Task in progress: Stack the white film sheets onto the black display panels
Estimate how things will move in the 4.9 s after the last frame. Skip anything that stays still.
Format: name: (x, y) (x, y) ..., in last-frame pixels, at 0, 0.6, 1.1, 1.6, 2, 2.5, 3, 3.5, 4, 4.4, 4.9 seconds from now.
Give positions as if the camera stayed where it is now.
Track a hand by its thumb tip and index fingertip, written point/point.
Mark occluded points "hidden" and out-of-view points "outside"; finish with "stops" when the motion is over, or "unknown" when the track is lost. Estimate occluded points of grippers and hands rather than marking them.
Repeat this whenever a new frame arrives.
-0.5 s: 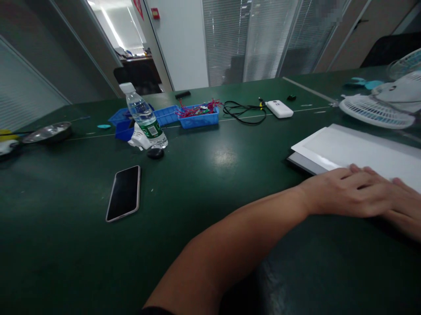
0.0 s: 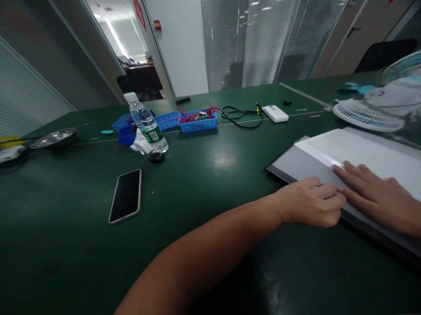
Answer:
black display panel: (352, 192) (369, 207) (339, 213) (284, 220) (242, 192) (240, 181) (233, 175) stops
matte white film sheet: (372, 162) (372, 162) (372, 162) (372, 162) (372, 162) (372, 162) (372, 162) (376, 163) (379, 164) (279, 168) (237, 171)
left hand: (337, 207)/(328, 206) (330, 206)/(318, 205) (278, 216)/(285, 211) (201, 233)/(217, 223) (185, 223)/(203, 214) (215, 222)/(228, 209) (210, 211)/(209, 198) (205, 215)/(203, 183) (206, 214)/(203, 183) (202, 196)/(196, 178) (191, 192)/(187, 176)
right hand: (342, 189)/(333, 167) (339, 173)/(338, 158) (318, 166)/(319, 153) (319, 162)/(323, 150) (334, 177)/(329, 162) (351, 184)/(342, 173) (335, 175)/(337, 167) unknown

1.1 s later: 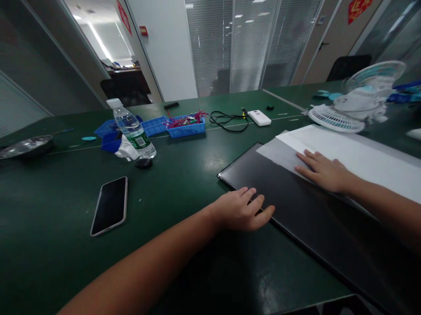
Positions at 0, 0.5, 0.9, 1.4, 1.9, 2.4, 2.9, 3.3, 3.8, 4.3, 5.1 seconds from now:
black display panel: (309, 206) (259, 215) (223, 193) (224, 183) (217, 177) stops
matte white film sheet: (359, 166) (359, 166) (359, 166) (359, 166) (359, 166) (344, 163) (336, 162) (253, 170) (221, 173) stops
left hand: (262, 214)/(268, 208) (189, 237)/(205, 226) (173, 228)/(191, 219) (204, 226)/(216, 212) (198, 214)/(198, 202) (194, 219)/(192, 187) (195, 218)/(192, 188) (190, 200)/(184, 183) (180, 197)/(176, 181) (175, 193)/(173, 180) (174, 195)/(172, 180)
right hand: (297, 166)/(297, 153) (298, 161)/(301, 150) (311, 175)/(306, 161) (325, 179)/(318, 170) (311, 173)/(313, 165) unknown

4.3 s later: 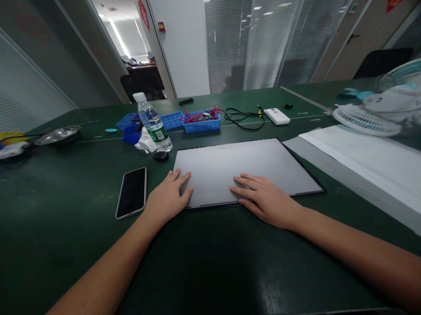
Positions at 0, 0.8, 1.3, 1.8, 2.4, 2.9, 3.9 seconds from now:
matte white film sheet: (374, 160) (374, 160) (377, 164) (379, 166) (265, 168) (248, 171) (240, 172)
left hand: (192, 186)/(189, 173) (191, 187)/(189, 173) (191, 187)/(189, 173) (191, 187)/(189, 173) (192, 187)/(187, 172) (181, 177)/(183, 171) (178, 186)/(183, 171)
right hand: (242, 201)/(230, 191) (253, 197)/(239, 188) unknown

